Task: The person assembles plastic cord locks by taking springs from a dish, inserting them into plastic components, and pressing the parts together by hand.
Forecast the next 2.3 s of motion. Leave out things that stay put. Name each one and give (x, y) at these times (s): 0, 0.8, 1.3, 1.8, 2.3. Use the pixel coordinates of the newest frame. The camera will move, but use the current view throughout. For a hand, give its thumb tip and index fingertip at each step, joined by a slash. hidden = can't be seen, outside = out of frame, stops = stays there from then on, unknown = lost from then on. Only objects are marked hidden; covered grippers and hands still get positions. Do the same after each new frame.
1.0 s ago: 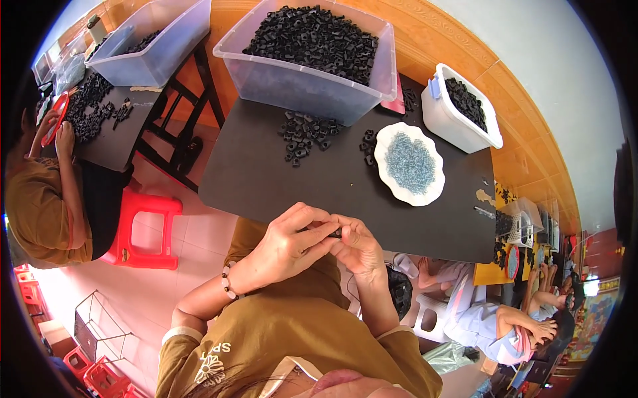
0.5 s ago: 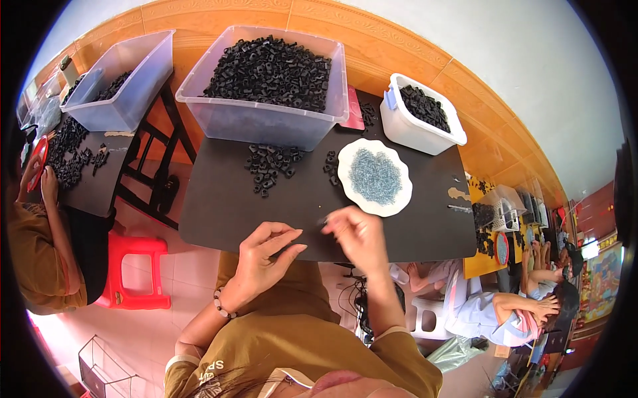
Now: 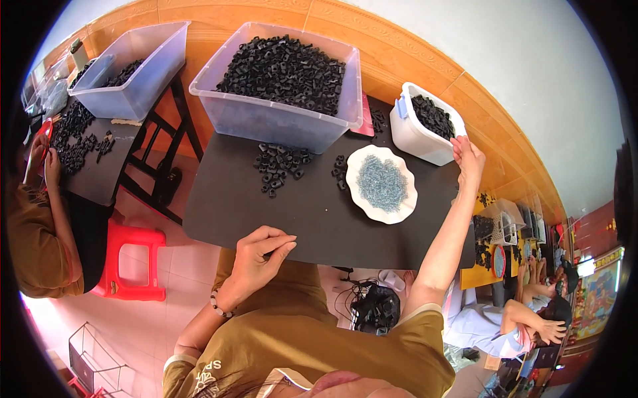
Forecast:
black plastic cord lock part: hidden hidden (300, 217) (292, 230) (298, 232)
left hand: (291, 245)/(294, 238) (293, 247)/(296, 242) (288, 231)/(291, 215) (291, 236)/(292, 212) (296, 238)/(298, 224)
right hand: (463, 136)/(455, 138) (304, 180)/(307, 171) (303, 221)/(299, 210) (301, 237)/(295, 220) (320, 227)/(317, 216)

